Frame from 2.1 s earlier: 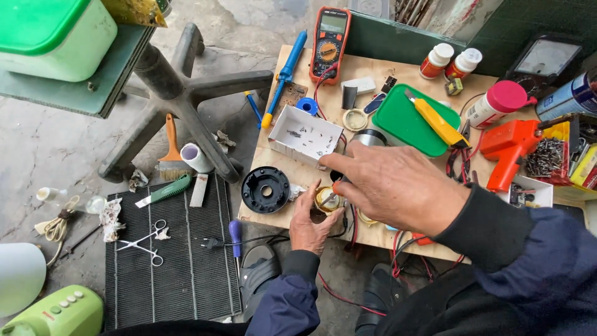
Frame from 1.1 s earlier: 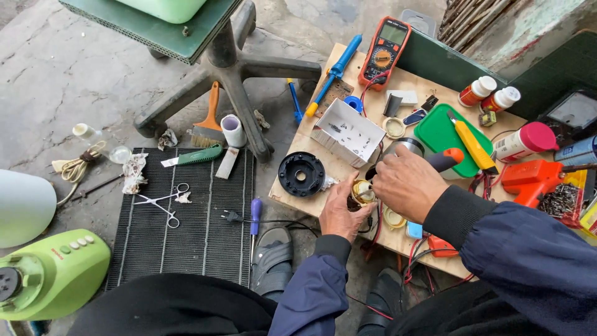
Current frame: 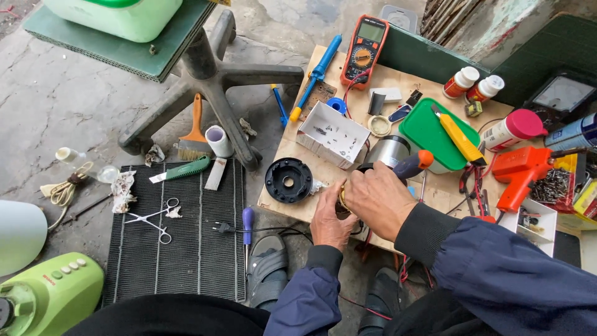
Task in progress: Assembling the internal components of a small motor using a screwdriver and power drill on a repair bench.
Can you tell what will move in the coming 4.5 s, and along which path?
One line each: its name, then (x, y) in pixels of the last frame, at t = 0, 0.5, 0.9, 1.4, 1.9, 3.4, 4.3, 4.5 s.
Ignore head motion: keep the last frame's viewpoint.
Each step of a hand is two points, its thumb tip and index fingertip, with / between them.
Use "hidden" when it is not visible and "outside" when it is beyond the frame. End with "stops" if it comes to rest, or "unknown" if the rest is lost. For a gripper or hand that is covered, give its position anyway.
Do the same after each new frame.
orange and dark blue screwdriver: (409, 167) (417, 181) (415, 177) (421, 185) (438, 213) (449, 240) (431, 238) (427, 232)
left hand: (359, 208)/(344, 177) (359, 208)/(345, 177) (360, 206)/(345, 178) (358, 207)/(344, 179) (359, 208)/(342, 175) (362, 210)/(344, 177) (356, 209)/(333, 191) (357, 208)/(335, 188)
right hand: (359, 196)/(360, 194) (363, 198)/(365, 199) (364, 197)/(366, 198) (366, 198)/(368, 200) (374, 205)/(375, 206) (382, 213)/(377, 212) (421, 249)/(427, 233) (426, 247)/(418, 220)

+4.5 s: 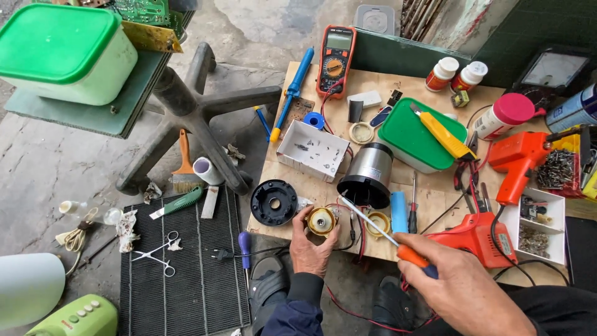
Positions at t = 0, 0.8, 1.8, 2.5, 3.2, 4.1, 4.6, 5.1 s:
orange and dark blue screwdriver: (401, 249) (317, 224) (317, 226) (389, 210) (365, 214) (339, 213) hidden hidden
right hand: (400, 267)/(392, 236) (319, 230)/(328, 216) (323, 225)/(324, 212) (401, 225)/(405, 204) (369, 225)/(380, 206) (335, 226)/(345, 211) (344, 226)/(332, 217) (331, 228)/(334, 206)

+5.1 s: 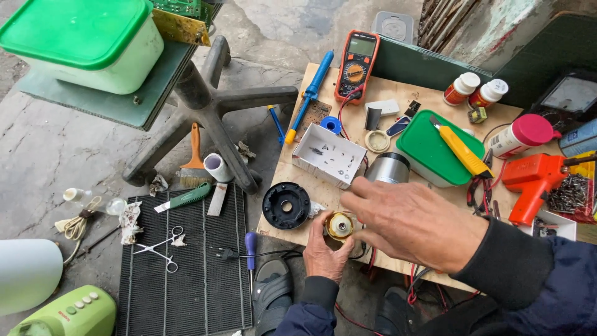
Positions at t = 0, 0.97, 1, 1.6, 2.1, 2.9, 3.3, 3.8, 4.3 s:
orange and dark blue screwdriver: hidden (407, 183) (407, 180) (396, 177) (395, 180) (404, 191) (406, 190) (437, 204) (383, 223)
right hand: (354, 239)/(361, 218) (363, 198)/(371, 212) (361, 197)/(371, 211) (367, 202)/(368, 204) (360, 202)/(364, 207) (361, 204)/(365, 206) (362, 203)/(364, 204) (383, 206)/(374, 213) (384, 228)/(395, 227)

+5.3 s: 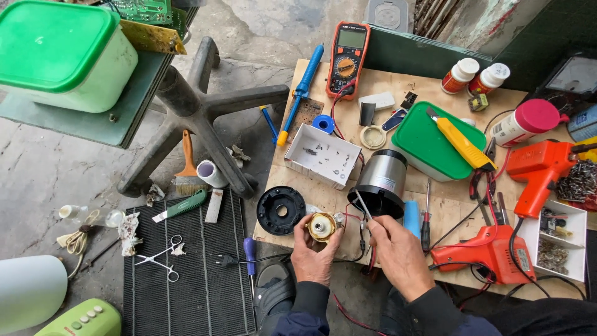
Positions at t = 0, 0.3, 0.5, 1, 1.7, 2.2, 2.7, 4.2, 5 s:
orange and dark blue screwdriver: (368, 214) (367, 220) (363, 218) (451, 218) (448, 256) (448, 256) (448, 256) (448, 256) (476, 249)
round yellow motor cap with white coupling: (321, 227) (311, 229) (308, 233) (327, 242) (360, 262) (360, 263) (356, 260) (339, 243) (339, 243)
small motor body with wires: (337, 222) (329, 226) (326, 230) (349, 240) (382, 257) (382, 258) (379, 255) (359, 240) (359, 239)
left hand: (340, 232)/(315, 217) (329, 234)/(306, 221) (325, 240)/(303, 225) (351, 254)/(321, 230) (384, 281)/(354, 245) (383, 283)/(356, 246) (380, 277)/(354, 244) (361, 253)/(330, 230) (360, 251)/(330, 231)
right hand: (372, 224)/(368, 234) (372, 233)/(365, 221) (367, 229)/(361, 217) (448, 222)/(447, 211) (363, 276)/(362, 234) (364, 277)/(364, 231) (361, 275)/(362, 232) (427, 210)/(433, 219) (471, 221)/(490, 195)

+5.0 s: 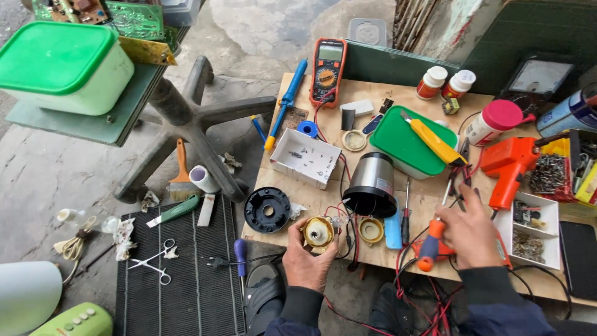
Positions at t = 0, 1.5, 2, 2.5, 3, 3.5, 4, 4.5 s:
orange and dark blue screwdriver: (437, 227) (377, 222) (372, 224) (344, 217) (342, 206) (345, 211) (403, 187) (415, 217)
round yellow motor cap with white coupling: (318, 232) (331, 244) (331, 244) (331, 244) (332, 244) (332, 245) (327, 242) (321, 237)
small motor body with wires: (336, 229) (347, 238) (346, 239) hidden hidden hidden (347, 238) (341, 231)
left hand: (337, 239)/(310, 222) (344, 260)/(323, 232) (344, 261)/(324, 233) (344, 262)/(324, 234) (345, 261)/(326, 234) (345, 261)/(326, 234) (341, 257)/(322, 231) (339, 246)/(314, 226)
right hand: (439, 208)/(457, 185) (354, 233)/(355, 222) (351, 234)/(353, 223) (338, 233)/(337, 216) (339, 231)/(333, 208) (337, 230)/(339, 208) (376, 206)/(368, 200) (408, 223)/(407, 230)

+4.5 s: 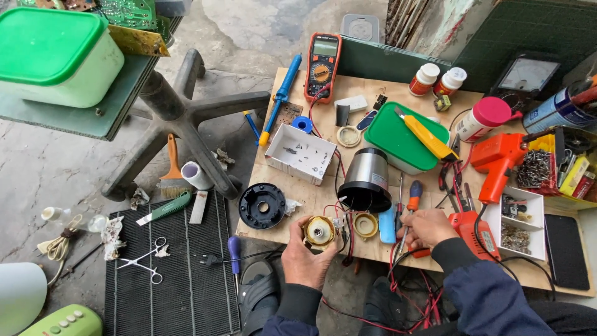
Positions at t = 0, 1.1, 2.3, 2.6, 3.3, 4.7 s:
round yellow motor cap with white coupling: (319, 231) (321, 237) (305, 226) (293, 223) (298, 221) (304, 186)
small motor body with wires: (339, 226) (340, 231) (338, 234) (342, 228) (351, 224) (361, 226)
left hand: (337, 240)/(312, 221) (344, 247)/(316, 227) (329, 234)/(300, 215) (315, 228)/(286, 215) (317, 228)/(287, 210) (325, 193)/(298, 178)
right hand: (403, 218)/(402, 225) (332, 254)/(330, 220) (327, 245)/(340, 220) (333, 243)/(349, 217) (340, 238)/(355, 215) (350, 237)/(366, 213)

